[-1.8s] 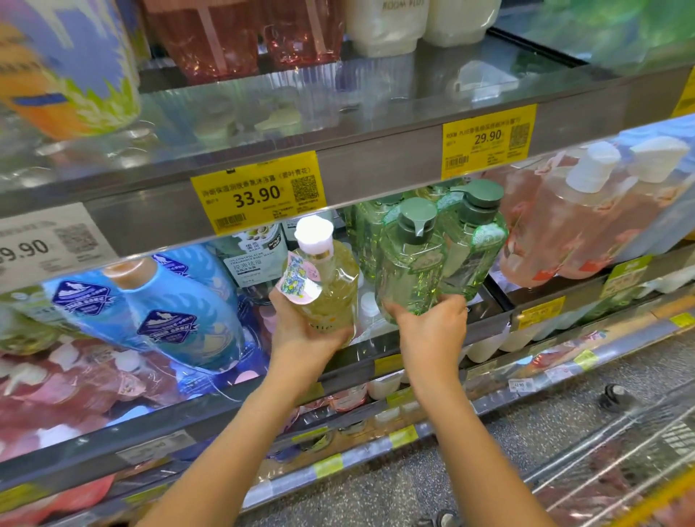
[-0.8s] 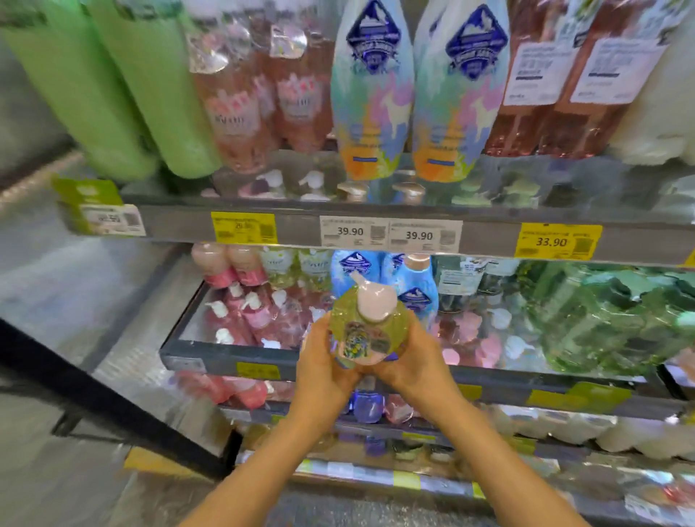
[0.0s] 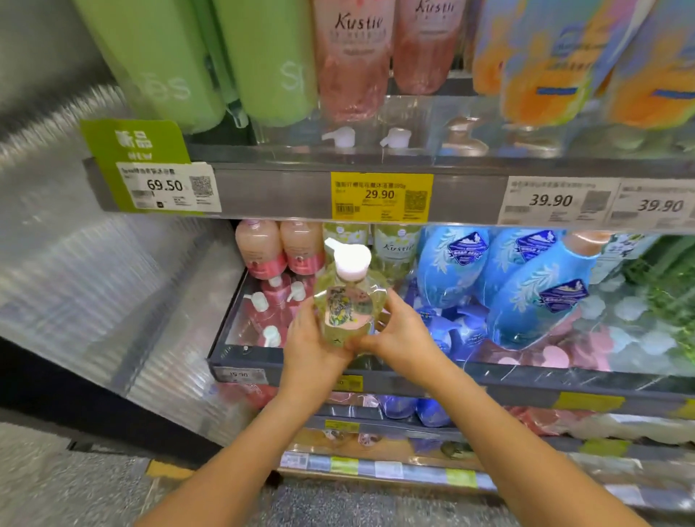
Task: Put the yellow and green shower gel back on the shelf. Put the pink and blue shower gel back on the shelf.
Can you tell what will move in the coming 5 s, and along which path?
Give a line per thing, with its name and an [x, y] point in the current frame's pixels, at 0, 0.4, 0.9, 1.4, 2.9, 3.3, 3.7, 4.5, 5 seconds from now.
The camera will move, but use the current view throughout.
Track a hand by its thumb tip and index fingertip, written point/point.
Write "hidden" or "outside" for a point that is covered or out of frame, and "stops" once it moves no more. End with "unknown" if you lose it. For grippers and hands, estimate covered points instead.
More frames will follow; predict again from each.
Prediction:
yellow shower gel bottle with white pump: [350, 301] [340, 283] [342, 263] [352, 277] stops
left hand: [368, 339]/[339, 292] [355, 325]/[326, 286] [355, 295]/[321, 266] [340, 321]/[328, 324] outside outside outside outside unknown
right hand: [343, 344]/[356, 291] [338, 323]/[360, 285] [337, 294]/[364, 266] [396, 317]/[399, 308] unknown

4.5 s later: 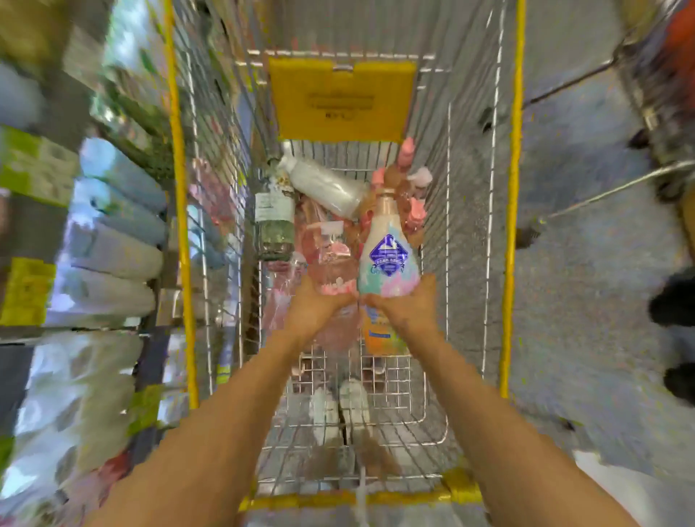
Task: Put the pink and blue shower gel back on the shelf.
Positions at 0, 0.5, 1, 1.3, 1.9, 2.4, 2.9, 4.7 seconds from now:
pastel blue multicolour shower gel bottle with gold pump: [388, 280] outside hidden hidden hidden hidden hidden hidden
right hand: [354, 299]/[397, 286] outside/[114, 38] unknown

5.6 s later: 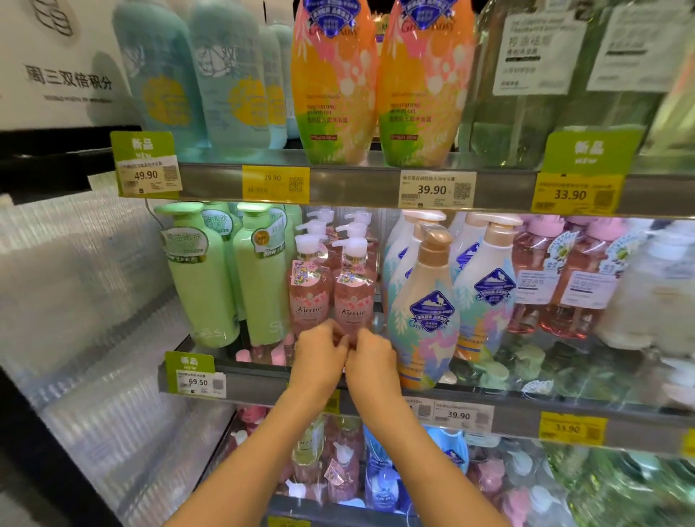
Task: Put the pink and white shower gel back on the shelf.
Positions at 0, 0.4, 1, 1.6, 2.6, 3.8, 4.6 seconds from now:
left hand: [342, 334]/[343, 337] [415, 410]/[409, 414] outside outside outside outside outside
right hand: [358, 339]/[356, 344] [465, 440]/[452, 441] unknown

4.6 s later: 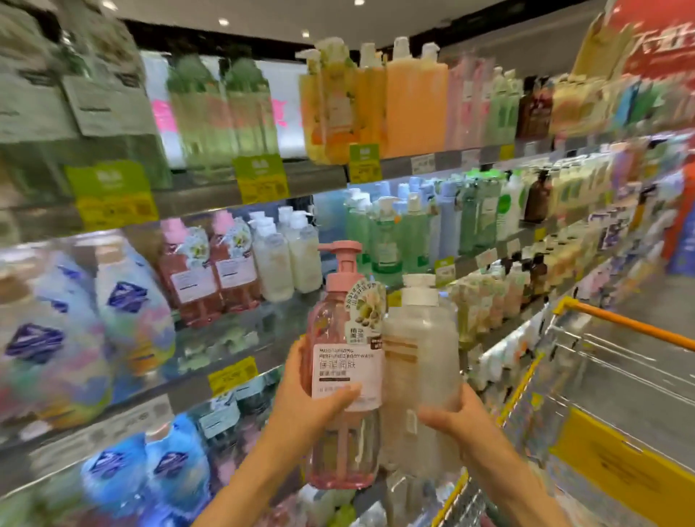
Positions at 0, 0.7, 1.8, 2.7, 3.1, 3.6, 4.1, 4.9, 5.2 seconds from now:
large pink shower gel bottle with white label: [344, 380] [193, 316] [239, 276] [238, 280] [243, 277] [243, 271] [246, 272] [242, 273] [240, 270]
white shower gel pump bottle: [420, 380] [282, 336] [315, 272] [308, 280] [292, 280] [291, 275] [292, 273] [287, 275] [286, 275]
left hand: [362, 392]/[331, 337] [244, 342]/[194, 291] [260, 304]/[232, 270] [257, 311]/[227, 292] [259, 303]/[228, 292] [258, 296]/[231, 286] [260, 294]/[230, 284] [251, 296]/[224, 284] [252, 295]/[223, 284]
right hand: [412, 447]/[411, 381] [257, 386]/[279, 315] [282, 280]/[320, 267] [292, 307]/[319, 285] [285, 310]/[305, 287] [277, 308]/[303, 286] [279, 304]/[303, 284] [275, 305]/[300, 285] [274, 307]/[301, 286]

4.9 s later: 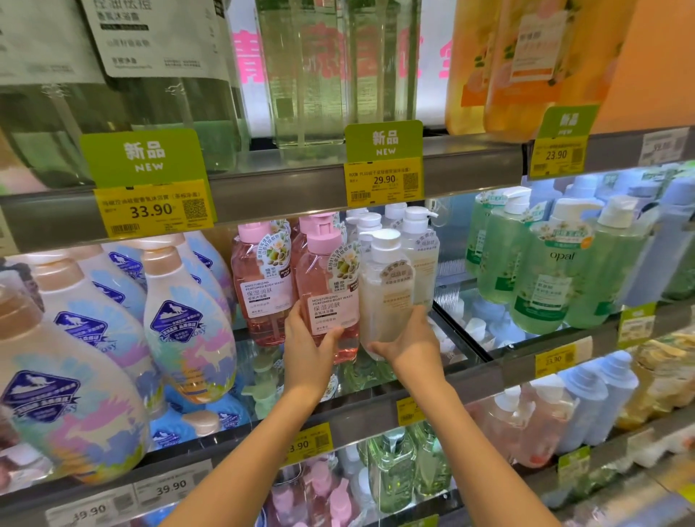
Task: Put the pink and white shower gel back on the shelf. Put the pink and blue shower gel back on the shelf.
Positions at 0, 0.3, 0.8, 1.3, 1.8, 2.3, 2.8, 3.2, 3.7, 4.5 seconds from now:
left hand: [336, 325]/[304, 300] [338, 324]/[303, 300] [418, 433]/[409, 449] outside outside outside outside outside outside outside
right hand: [366, 342]/[403, 314] [364, 343]/[404, 317] [524, 450]/[518, 454] outside outside outside outside outside outside outside

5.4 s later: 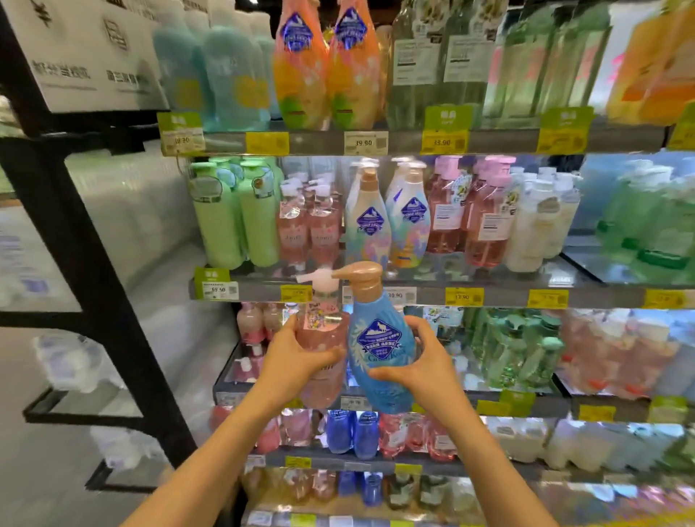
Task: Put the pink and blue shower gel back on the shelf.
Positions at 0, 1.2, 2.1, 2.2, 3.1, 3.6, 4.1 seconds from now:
small pink Kustie shower gel bottle: [320, 348] [316, 348] [325, 356] [325, 356] [314, 306] [294, 220] [289, 235]
blue shower gel bottle with gold pump: [380, 348] [352, 348] [356, 341] [355, 340] [350, 337] stops
left hand: [345, 354]/[325, 321] [336, 356]/[319, 337] [337, 366]/[324, 346] [337, 367]/[324, 347] [334, 319]/[321, 292] [319, 232]/[292, 204] [303, 247]/[284, 224]
right hand: [368, 373]/[390, 326] [343, 367]/[358, 342] [351, 360]/[370, 360] [349, 359]/[368, 360] [321, 338]/[320, 305] [299, 245]/[301, 220] [290, 254]/[294, 236]

